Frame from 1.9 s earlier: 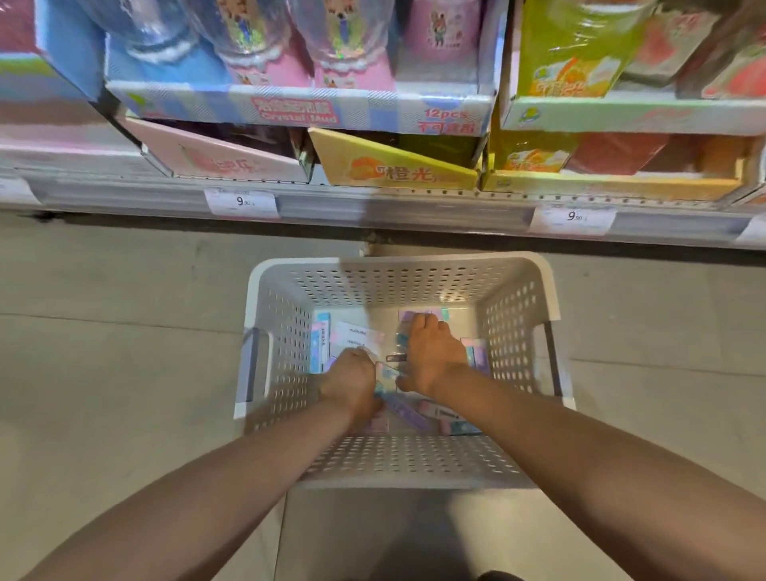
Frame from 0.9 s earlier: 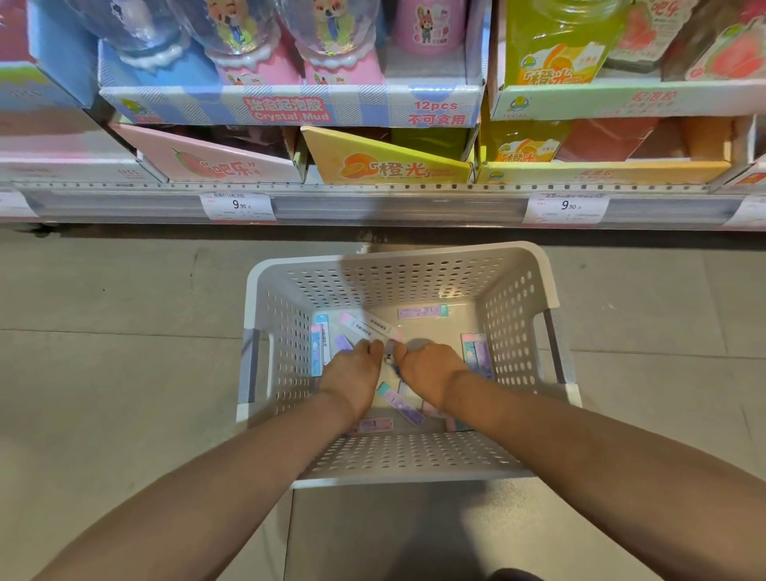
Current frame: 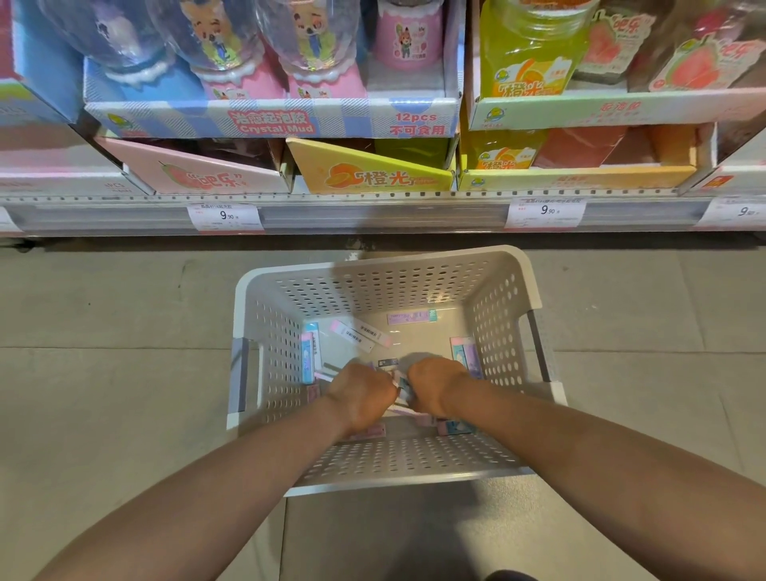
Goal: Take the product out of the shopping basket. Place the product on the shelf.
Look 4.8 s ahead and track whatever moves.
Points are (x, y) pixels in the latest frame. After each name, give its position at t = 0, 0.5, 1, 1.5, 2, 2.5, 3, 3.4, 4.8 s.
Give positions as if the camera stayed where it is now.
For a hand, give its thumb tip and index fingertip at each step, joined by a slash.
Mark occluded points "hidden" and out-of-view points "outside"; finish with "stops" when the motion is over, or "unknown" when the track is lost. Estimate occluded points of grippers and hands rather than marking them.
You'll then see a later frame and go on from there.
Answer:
left hand: (375, 389)/(373, 389) (367, 344)/(355, 335) unknown
right hand: (408, 390)/(412, 379) (406, 311)/(409, 320) unknown

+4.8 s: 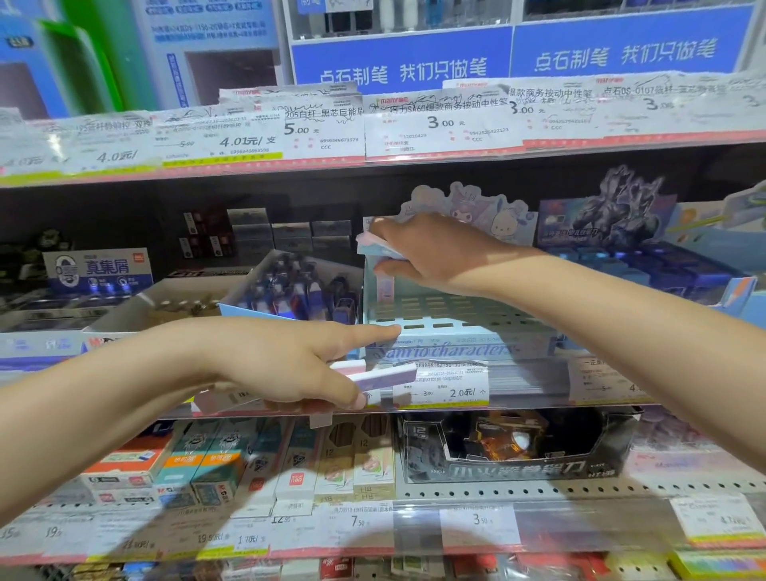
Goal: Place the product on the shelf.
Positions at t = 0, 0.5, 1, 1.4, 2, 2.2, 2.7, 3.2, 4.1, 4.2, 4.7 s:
blue stick eraser with pink tip: hidden hidden (392, 267) (414, 280) (402, 296) (388, 279) (403, 260) (394, 274) (384, 286) (383, 288) (383, 279)
blue stick eraser with pink tip: (381, 246) (376, 259) (395, 255) (430, 254) (436, 257) (458, 249) (461, 208) (408, 220) (387, 241) (389, 239) (417, 289)
blue stick eraser with pink tip: hidden hidden hidden (536, 327) (543, 339) (534, 345) (518, 296) (502, 287) (486, 297) (483, 297) (504, 383)
purple stick eraser: hidden hidden (382, 372) (357, 284) (352, 262) (328, 254) (356, 326) (363, 367) (359, 372) (361, 367) (327, 278)
pink stick eraser: hidden hidden hidden (331, 299) (326, 286) (305, 283) (326, 326) (336, 359) (331, 360) (333, 356) (303, 285)
blue stick eraser with pink tip: hidden hidden (227, 400) (285, 414) (305, 404) (302, 403) (226, 422) (218, 423) (211, 421) (216, 422) (311, 411)
right hand: (373, 259)/(376, 232) (372, 264)/(368, 245) (388, 277)/(419, 286) (395, 277)/(429, 321) (400, 276)/(385, 299) (415, 259)/(398, 280) (421, 230)/(429, 224) (390, 256)/(399, 234) (369, 265)/(377, 268) (369, 261)/(390, 267) (374, 309)/(364, 322)

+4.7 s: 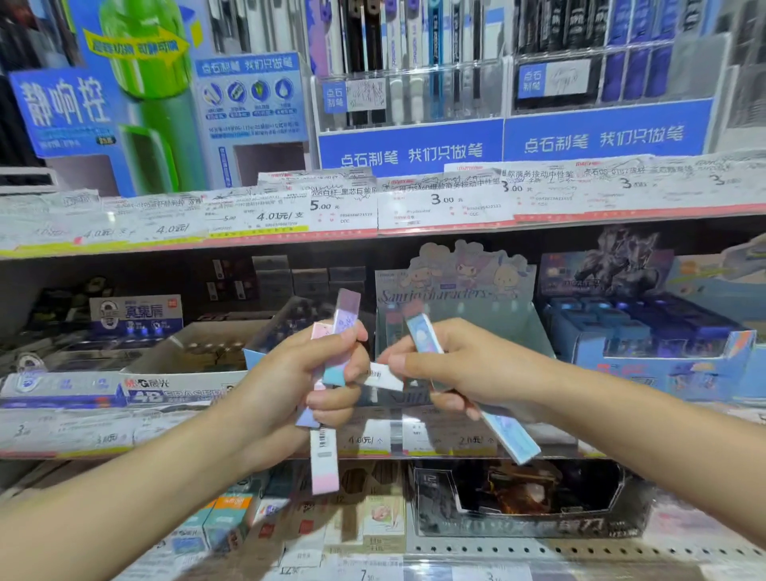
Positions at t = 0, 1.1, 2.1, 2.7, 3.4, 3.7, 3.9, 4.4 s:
purple stick eraser: (316, 400) (385, 356) (411, 330) (392, 338) (393, 339) hidden hidden hidden
blue stick eraser with pink tip: (425, 339) (451, 333) (426, 276) (401, 296) (418, 295) (435, 302) (429, 330) (412, 382)
blue stick eraser with pink tip: (509, 432) hidden (497, 361) (500, 365) (504, 371) (530, 392) (534, 414) (537, 410)
purple stick eraser: (342, 329) (339, 307) (363, 403) (363, 401) (367, 386) (366, 335) (358, 307) (359, 300)
pink stick eraser: (321, 335) (315, 323) hidden hidden hidden (344, 343) (338, 323) (339, 311)
blue stick eraser with pink tip: (324, 455) (306, 432) hidden hidden hidden (310, 444) (338, 434) (323, 414)
left hand: (359, 337)/(367, 340) (368, 329)/(344, 344) (350, 403)/(406, 364) (366, 402)/(408, 368) (377, 394)/(414, 381) (386, 348)/(370, 376) (388, 318)/(360, 343) (402, 326)/(381, 343)
right hand: (385, 357)/(375, 369) (403, 347)/(388, 326) (398, 295)/(394, 271) (384, 308)/(379, 297) (394, 318)/(379, 312) (400, 318)/(442, 350) (394, 350)/(413, 379) (392, 353)/(390, 353)

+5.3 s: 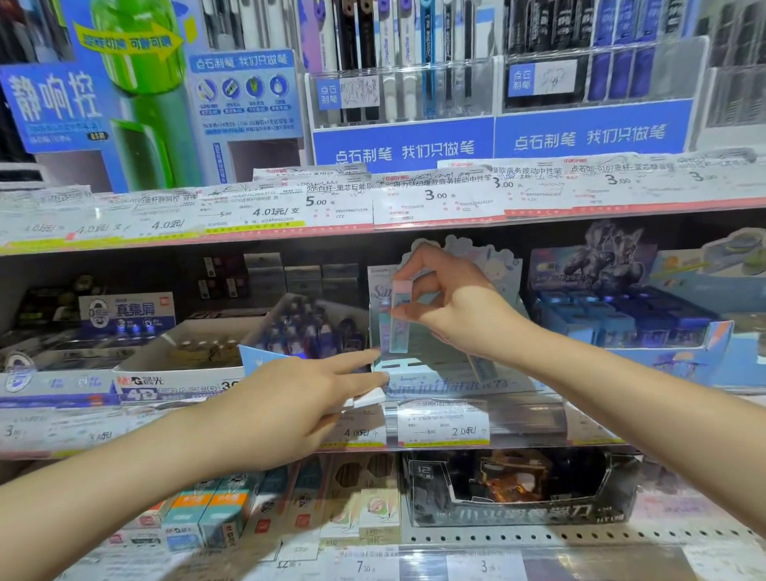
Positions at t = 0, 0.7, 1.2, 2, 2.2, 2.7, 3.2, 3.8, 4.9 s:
blue stick eraser with pink tip: (400, 317) (389, 334) (388, 334) hidden hidden hidden hidden hidden hidden
blue stick eraser with pink tip: (482, 369) (479, 376) (457, 346) (387, 325) (385, 328) (397, 323) (383, 333) (389, 335) (389, 335)
purple stick eraser: hidden (373, 393) (387, 369) (364, 323) (362, 326) (360, 400) (361, 402) (355, 381) (400, 360)
pink stick eraser: hidden hidden (370, 373) (344, 340) (341, 341) hidden hidden hidden (344, 338)
left hand: (340, 401)/(405, 367) (343, 400)/(403, 360) (406, 379)/(391, 401) (391, 332)/(392, 351) (389, 337)/(382, 360) (338, 407)/(396, 355) (335, 413)/(396, 366) (359, 388)/(391, 366) (393, 354)/(386, 365)
right hand: (388, 309)/(398, 284) (398, 319)/(381, 322) (422, 279)/(405, 263) (397, 322)/(393, 279) (381, 329)/(385, 282) (393, 325)/(388, 286) (382, 344)/(392, 340) (414, 324)/(381, 296) (412, 361)/(387, 328)

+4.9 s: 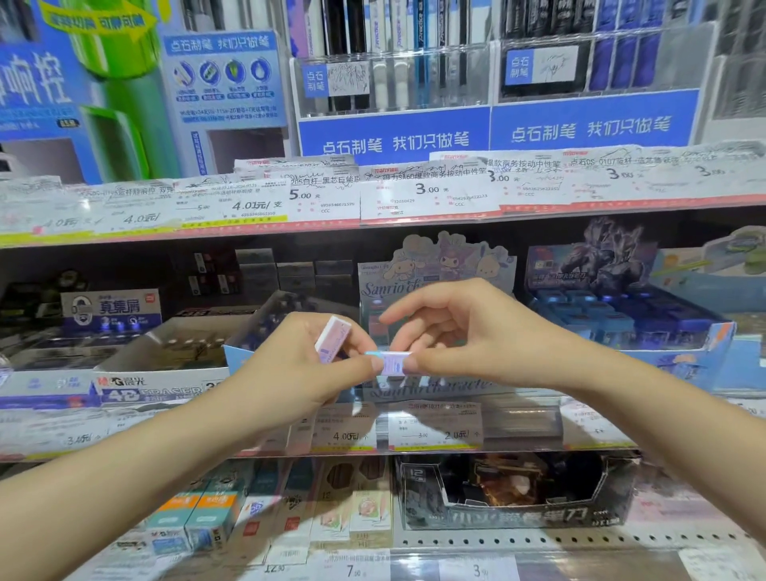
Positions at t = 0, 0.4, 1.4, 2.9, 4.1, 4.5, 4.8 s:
purple stick eraser: (390, 362) (427, 321) (402, 318) hidden hidden hidden hidden
pink stick eraser: (332, 339) (339, 328) (347, 338) (380, 315) (411, 301) (401, 310) (401, 318)
left hand: (383, 356)/(375, 367) (339, 326)/(377, 309) (344, 333)/(400, 300) (386, 346)/(373, 343) (355, 345)/(386, 341) (349, 339)/(395, 330) (345, 339)/(400, 315)
right hand: (402, 364)/(377, 328) (421, 310)/(392, 280) (433, 294)/(401, 296) (401, 297)/(404, 293) (405, 288)/(411, 268) (395, 301)/(404, 281) (394, 306)/(395, 291)

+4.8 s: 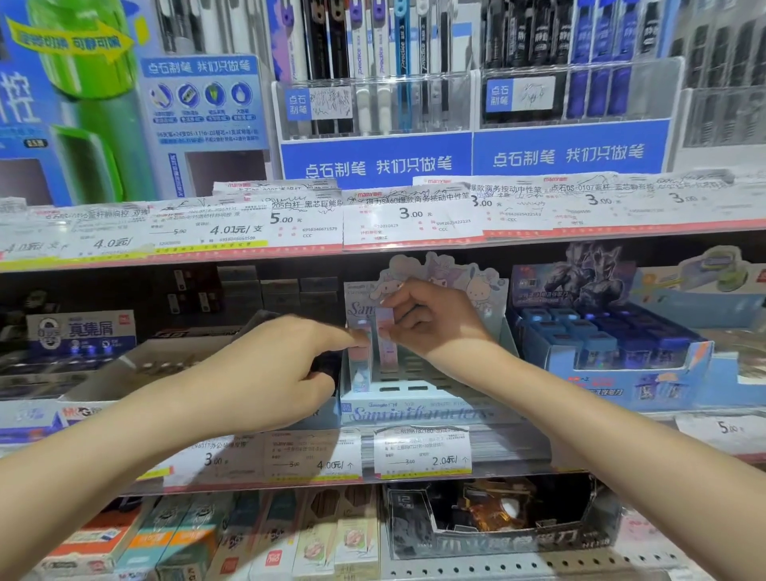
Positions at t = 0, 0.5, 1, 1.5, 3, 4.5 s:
blue stick eraser with pink tip: hidden hidden (296, 375) (367, 357) (387, 341) (405, 361)
left hand: (329, 363)/(386, 337) (324, 361)/(386, 326) (287, 304)/(291, 295) (368, 320)/(374, 338) (331, 402)/(370, 355) (389, 381)/(385, 346)
right hand: (379, 327)/(381, 312) (420, 319)/(384, 328) (335, 369)/(331, 356) (390, 344)/(379, 339) (383, 338)/(386, 312) (479, 344)/(468, 325)

